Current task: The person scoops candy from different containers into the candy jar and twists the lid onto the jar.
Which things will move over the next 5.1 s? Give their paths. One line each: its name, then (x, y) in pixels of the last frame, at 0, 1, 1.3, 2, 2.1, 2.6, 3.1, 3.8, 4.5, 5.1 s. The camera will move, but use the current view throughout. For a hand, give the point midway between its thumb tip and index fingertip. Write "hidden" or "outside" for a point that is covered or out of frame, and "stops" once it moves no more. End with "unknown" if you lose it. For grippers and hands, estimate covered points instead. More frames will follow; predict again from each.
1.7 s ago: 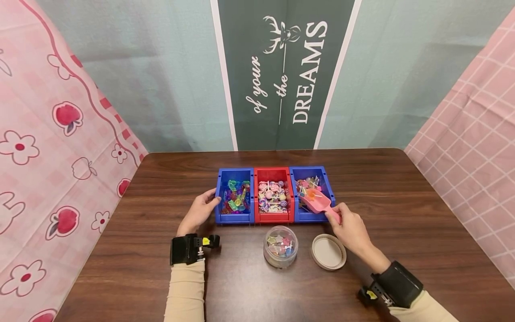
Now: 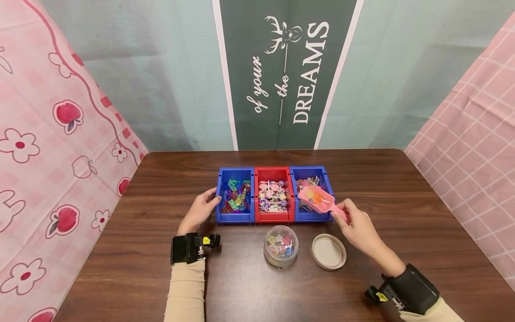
pink plastic scoop: (320, 201) (313, 239) (312, 239) (311, 237) (311, 237) (313, 239) (313, 239) (313, 239) (322, 212) (320, 204)
right hand: (342, 216) (339, 247) (339, 247) (332, 243) (331, 242) (334, 244) (334, 244) (337, 246) (344, 213) (341, 202)

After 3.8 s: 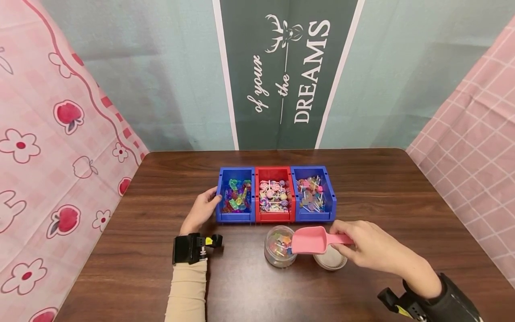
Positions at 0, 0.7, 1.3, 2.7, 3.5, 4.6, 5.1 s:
pink plastic scoop: (314, 240) (323, 212) (321, 204) (320, 200) (320, 203) stops
right hand: (338, 247) (346, 214) (342, 202) (325, 190) (324, 194) (334, 210) (334, 214)

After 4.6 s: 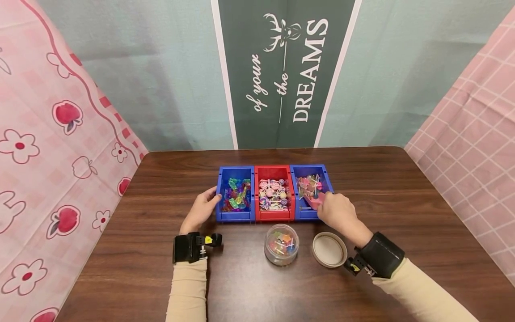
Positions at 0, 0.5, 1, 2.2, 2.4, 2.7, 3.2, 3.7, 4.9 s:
pink plastic scoop: (315, 202) (317, 202) (318, 201) (320, 199) (320, 198) (320, 198) (321, 197) (322, 198) (309, 223)
right hand: (333, 208) (333, 212) (332, 213) (335, 214) (336, 213) (336, 213) (339, 213) (340, 214) (332, 237)

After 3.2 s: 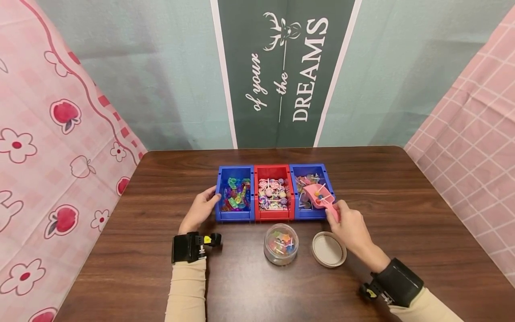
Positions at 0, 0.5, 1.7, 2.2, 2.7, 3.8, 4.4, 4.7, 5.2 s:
pink plastic scoop: (321, 197) (321, 198) (308, 223) (307, 240) (307, 241) (309, 239) (309, 239) (310, 240) (312, 236)
right hand: (339, 213) (340, 214) (332, 237) (332, 251) (333, 251) (332, 247) (336, 247) (337, 247) (339, 243)

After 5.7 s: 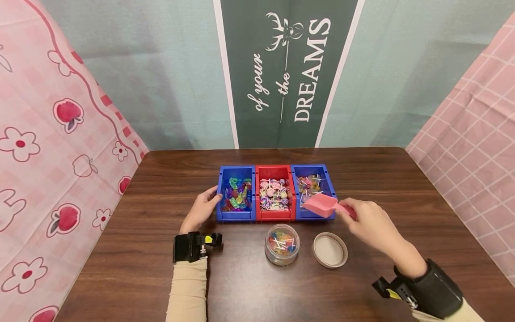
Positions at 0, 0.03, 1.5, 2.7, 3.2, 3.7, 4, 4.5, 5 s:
pink plastic scoop: (323, 206) (324, 205) (319, 201) (316, 202) (313, 203) (313, 203) (314, 200) stops
right hand: (344, 211) (344, 210) (332, 191) (325, 192) (325, 198) (333, 205) (334, 208) (332, 212) (329, 208)

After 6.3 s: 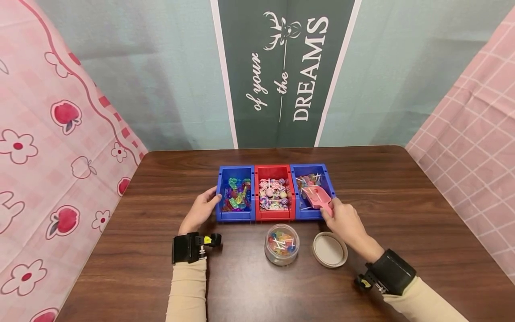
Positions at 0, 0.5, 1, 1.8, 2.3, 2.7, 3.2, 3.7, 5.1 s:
pink plastic scoop: (319, 199) (319, 199) (319, 198) (316, 219) (313, 240) (313, 241) (315, 237) (316, 235) (322, 207)
right hand: (334, 212) (335, 212) (336, 212) (340, 233) (340, 251) (338, 250) (338, 244) (335, 242) (343, 207)

